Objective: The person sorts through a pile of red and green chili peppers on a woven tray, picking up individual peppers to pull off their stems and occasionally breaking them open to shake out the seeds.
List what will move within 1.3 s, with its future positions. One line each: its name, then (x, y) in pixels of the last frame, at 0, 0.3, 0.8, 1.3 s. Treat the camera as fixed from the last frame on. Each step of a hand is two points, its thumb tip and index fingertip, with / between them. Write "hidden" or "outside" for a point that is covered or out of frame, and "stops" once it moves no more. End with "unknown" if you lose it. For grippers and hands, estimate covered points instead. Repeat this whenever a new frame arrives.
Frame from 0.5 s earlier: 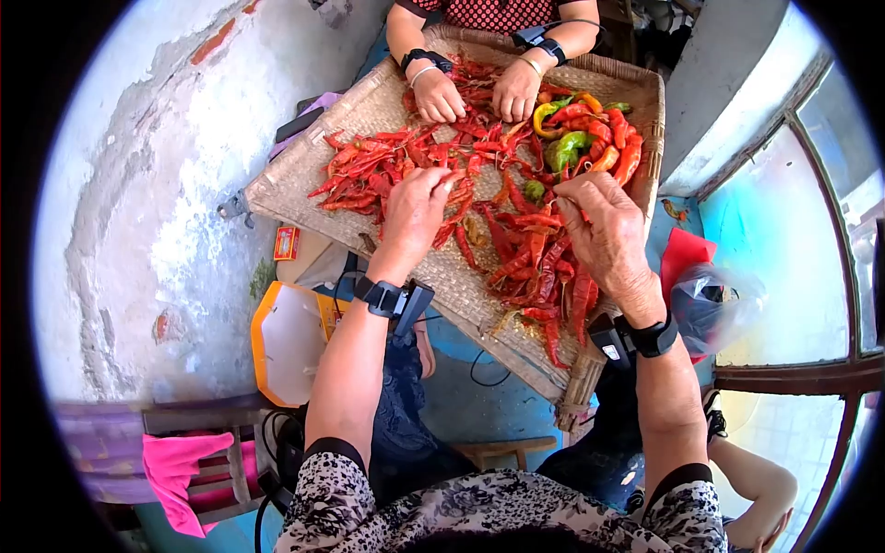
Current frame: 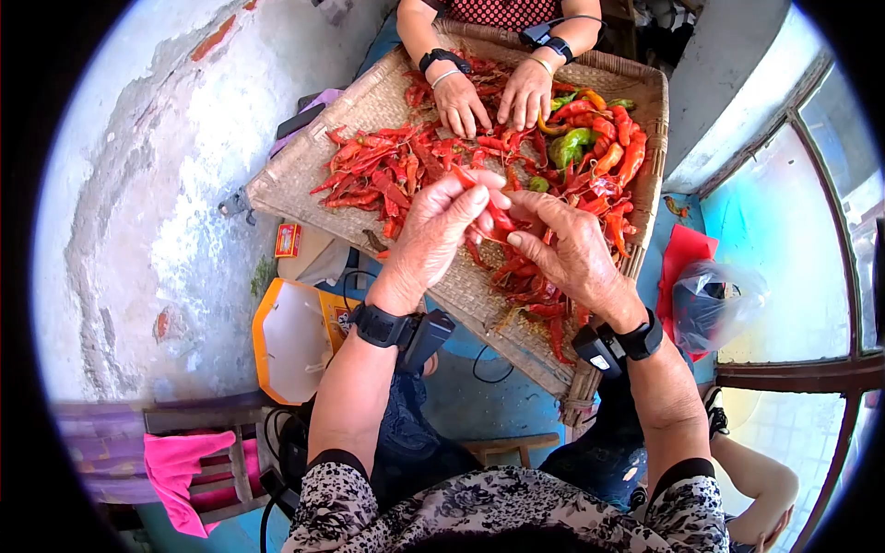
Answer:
long red chili pepper: (480, 191) (537, 164) (559, 207) (592, 192)
thin red chili pepper: (492, 231) (505, 217) (515, 240) hidden
left hand: (479, 185)/(497, 176) (465, 174)/(474, 151) (503, 195)/(518, 184) (448, 221)/(445, 213)
right hand: (518, 232)/(512, 194) (559, 208)/(557, 173) (521, 257)/(514, 221) (586, 196)/(594, 159)

